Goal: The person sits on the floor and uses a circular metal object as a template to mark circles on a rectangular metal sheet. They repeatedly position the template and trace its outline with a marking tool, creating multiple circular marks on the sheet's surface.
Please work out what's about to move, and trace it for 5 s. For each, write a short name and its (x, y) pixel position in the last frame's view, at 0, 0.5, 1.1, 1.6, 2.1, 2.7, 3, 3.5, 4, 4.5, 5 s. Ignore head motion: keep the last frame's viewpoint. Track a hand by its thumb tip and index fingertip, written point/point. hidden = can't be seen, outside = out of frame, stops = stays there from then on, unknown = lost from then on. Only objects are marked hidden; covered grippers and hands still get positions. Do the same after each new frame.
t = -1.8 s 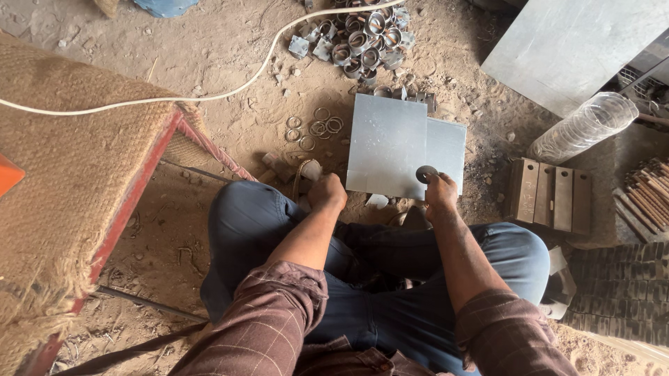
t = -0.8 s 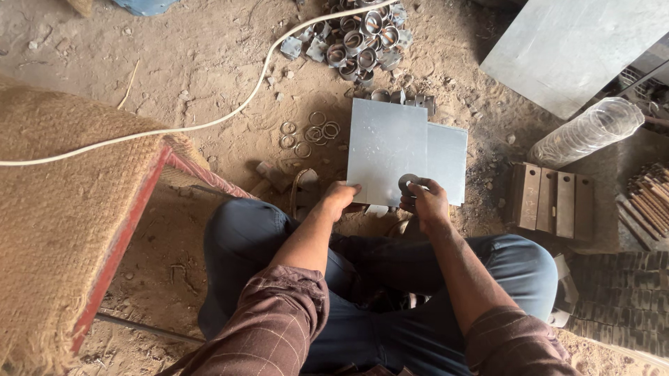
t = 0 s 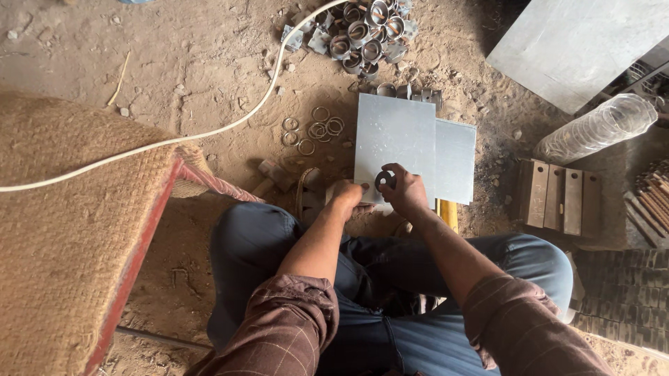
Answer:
dark metal disc with center hole: (386, 181) (383, 182) (382, 190) (381, 196) (381, 206) (388, 180) (384, 198) (382, 204) (382, 171) (367, 172) (370, 173)
right hand: (382, 187)/(384, 170) (381, 184)/(381, 174) (377, 194)/(381, 178) (376, 199)/(380, 183) (377, 212)/(380, 197) (382, 183)/(386, 172) (381, 201)/(385, 187) (377, 208)/(381, 196) (385, 173)/(385, 167) (367, 171)/(366, 168) (372, 171)/(371, 166)

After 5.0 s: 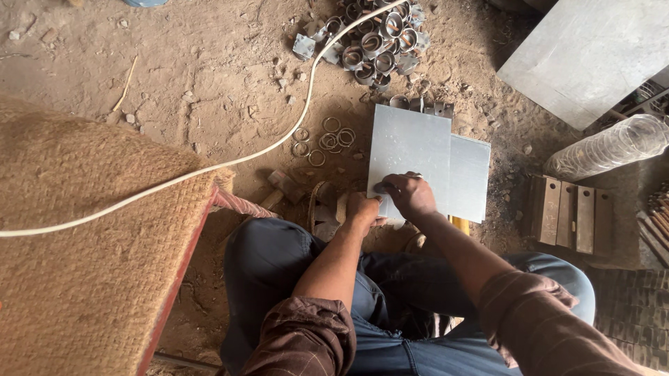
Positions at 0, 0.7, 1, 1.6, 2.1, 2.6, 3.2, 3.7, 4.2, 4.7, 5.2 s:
dark metal disc with center hole: (383, 188) (375, 187) (370, 187) (366, 185) (364, 186) (365, 187) (366, 185) (365, 185) (367, 186) (368, 187) (445, 177)
small rectangular metal template: (377, 206) hidden hidden hidden hidden hidden hidden hidden hidden hidden (365, 202)
left hand: (381, 198)/(379, 201) (381, 198)/(379, 197) (379, 198)/(378, 198) (377, 200)/(376, 197) (376, 199)/(373, 192) (378, 200)/(373, 193) (380, 196)/(374, 191) (381, 198)/(377, 197) (380, 198)/(376, 197) (380, 199)/(378, 197) (368, 193)/(366, 195)
right hand: (385, 186)/(384, 181) (376, 187)/(376, 181) (372, 186)/(368, 183) (367, 184)/(363, 177) (366, 191)/(358, 179) (367, 192)/(360, 182) (363, 186)/(363, 173) (367, 185)/(363, 176) (369, 187)/(360, 179) (369, 193)/(363, 185) (438, 180)/(440, 165)

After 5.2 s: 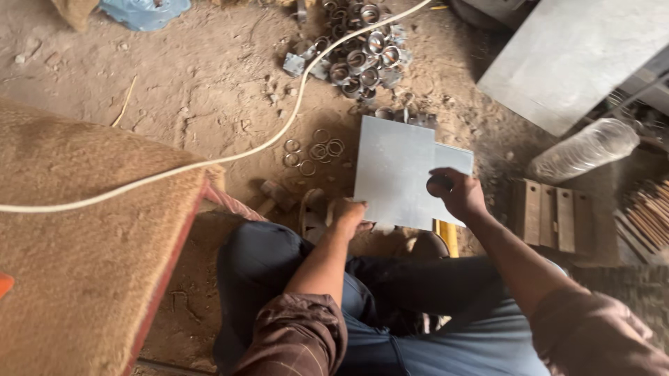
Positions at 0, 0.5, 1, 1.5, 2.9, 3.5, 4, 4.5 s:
dark metal disc with center hole: (439, 186) (391, 258) hidden hidden hidden hidden hidden hidden
rectangular metal sheet with scribed marks: (395, 172) (410, 187) (432, 204) (468, 187) (411, 209) (411, 204) (410, 200) (412, 194)
small rectangular metal template: (363, 210) (364, 204) (374, 213) (357, 194) (327, 179) (340, 184) (338, 196) (337, 200)
left hand: (366, 202)/(365, 204) (368, 199)/(370, 197) (379, 208)/(383, 210) (354, 198)/(357, 199) (330, 177)/(327, 179) (340, 184)/(336, 185) (337, 197)/(331, 197) (338, 203)/(326, 202)
right hand: (432, 188)/(433, 174) (388, 254)/(379, 247) (414, 207)/(406, 214) (443, 204)/(439, 211) (452, 208)/(446, 207) (435, 211)/(441, 211) (430, 212)/(437, 204) (403, 232)/(405, 227)

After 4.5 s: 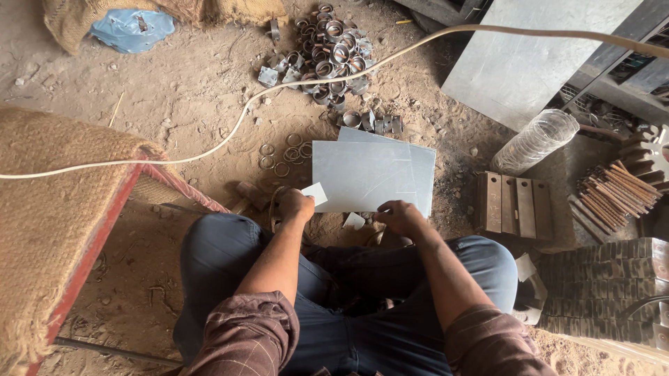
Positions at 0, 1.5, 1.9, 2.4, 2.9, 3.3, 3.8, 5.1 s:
left hand: (313, 197)/(303, 198) (317, 199)/(314, 197) (316, 200)/(314, 196) (309, 206)/(311, 179) (313, 209)/(323, 185) (315, 206)/(322, 182) (315, 209)/(315, 178) (320, 208)/(313, 195)
right hand: (375, 217)/(379, 214) (363, 216)/(363, 214) (363, 216)/(362, 214) (363, 215)/(363, 212) (363, 215)/(362, 211) (363, 216)/(361, 212) (364, 217)/(364, 215) (361, 213)/(363, 209)

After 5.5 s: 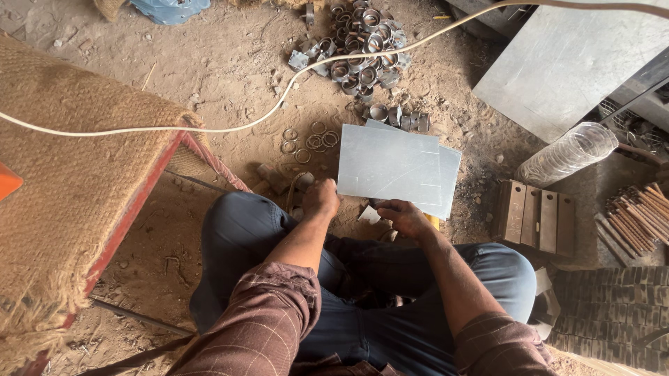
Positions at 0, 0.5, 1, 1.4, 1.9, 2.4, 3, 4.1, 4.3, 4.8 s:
left hand: (335, 195)/(334, 192) (340, 199)/(332, 196) (349, 202)/(333, 195) (354, 199)/(337, 196) (348, 199)/(335, 200) (335, 199)/(335, 204) (342, 201)/(333, 176) (348, 200)/(345, 174) (339, 202)/(337, 167) (337, 198)/(334, 189)

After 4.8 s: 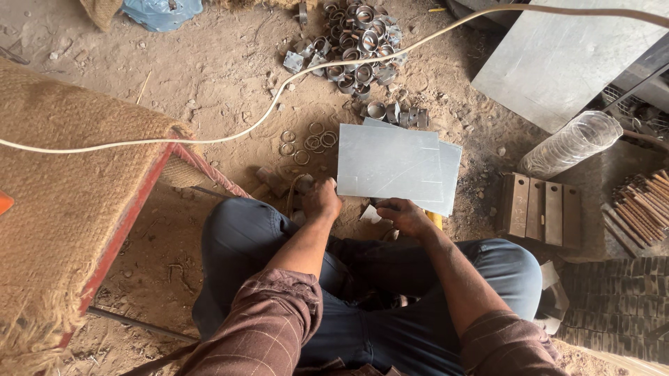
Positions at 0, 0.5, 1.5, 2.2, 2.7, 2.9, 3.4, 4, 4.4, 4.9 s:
dark metal disc with center hole: hidden hidden hidden hidden hidden (397, 207) (390, 205) (389, 191) (373, 190) (374, 172)
left hand: (337, 198)/(334, 188) (340, 198)/(334, 191) (343, 199)/(334, 196) (332, 198)/(332, 199) (329, 188)/(327, 189) (338, 174)/(336, 183) (354, 182)/(353, 185) (354, 184)/(358, 187) (357, 186)/(358, 191) (360, 186)/(364, 188)
right hand: (379, 212)/(379, 207) (380, 212)/(380, 208) (379, 214)/(378, 210) (379, 214)/(379, 210) (384, 199)/(383, 199) (395, 193)/(388, 186) (383, 208)/(382, 201) (381, 196)/(384, 188) (370, 192)/(375, 179) (369, 174)/(373, 164)

